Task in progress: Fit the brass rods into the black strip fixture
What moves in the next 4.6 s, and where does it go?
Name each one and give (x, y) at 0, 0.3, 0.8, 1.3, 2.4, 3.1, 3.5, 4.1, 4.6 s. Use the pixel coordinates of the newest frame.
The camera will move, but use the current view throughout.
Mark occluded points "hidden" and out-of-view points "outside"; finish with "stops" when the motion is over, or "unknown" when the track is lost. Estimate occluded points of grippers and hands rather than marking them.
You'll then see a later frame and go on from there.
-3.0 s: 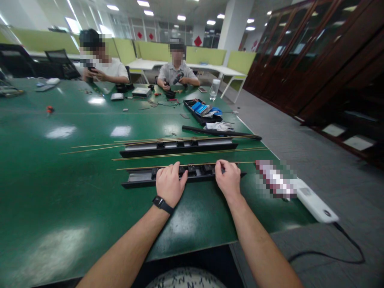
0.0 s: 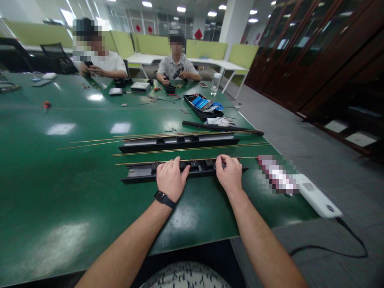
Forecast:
long thin brass rod: (202, 160) (202, 160) (201, 160) (201, 159) (201, 159) (196, 160) (193, 160) (190, 160) (188, 160)

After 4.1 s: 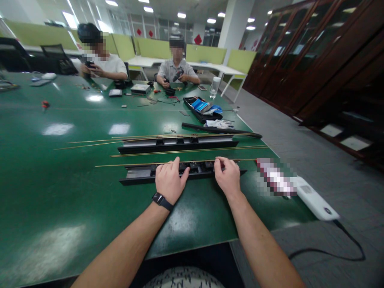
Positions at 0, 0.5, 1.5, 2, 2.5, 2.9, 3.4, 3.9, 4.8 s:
long thin brass rod: (190, 162) (188, 161) (184, 162) (182, 162) (180, 162) (176, 162) (175, 162) (171, 162) (163, 163)

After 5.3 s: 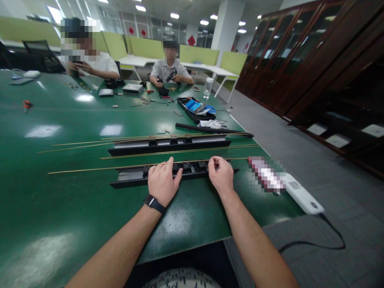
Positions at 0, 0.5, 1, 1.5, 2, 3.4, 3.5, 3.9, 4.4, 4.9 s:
long thin brass rod: (155, 165) (152, 165) (151, 165) (150, 165) (150, 165) (145, 166) (145, 165) (144, 166) (141, 166) (141, 166)

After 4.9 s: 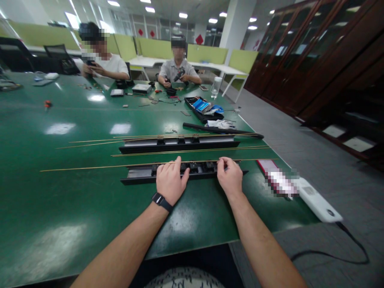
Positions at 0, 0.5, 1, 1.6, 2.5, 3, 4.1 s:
long thin brass rod: (149, 164) (148, 164) (143, 164) (140, 165) (136, 164) (133, 165) (129, 164)

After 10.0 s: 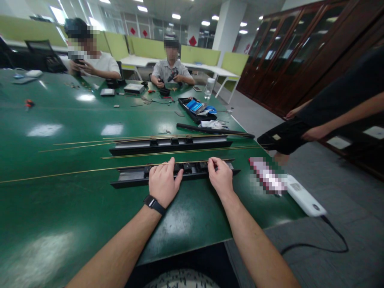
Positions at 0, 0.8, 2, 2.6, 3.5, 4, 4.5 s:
long thin brass rod: (113, 168) (112, 168) (109, 168) (107, 169) (104, 169) stops

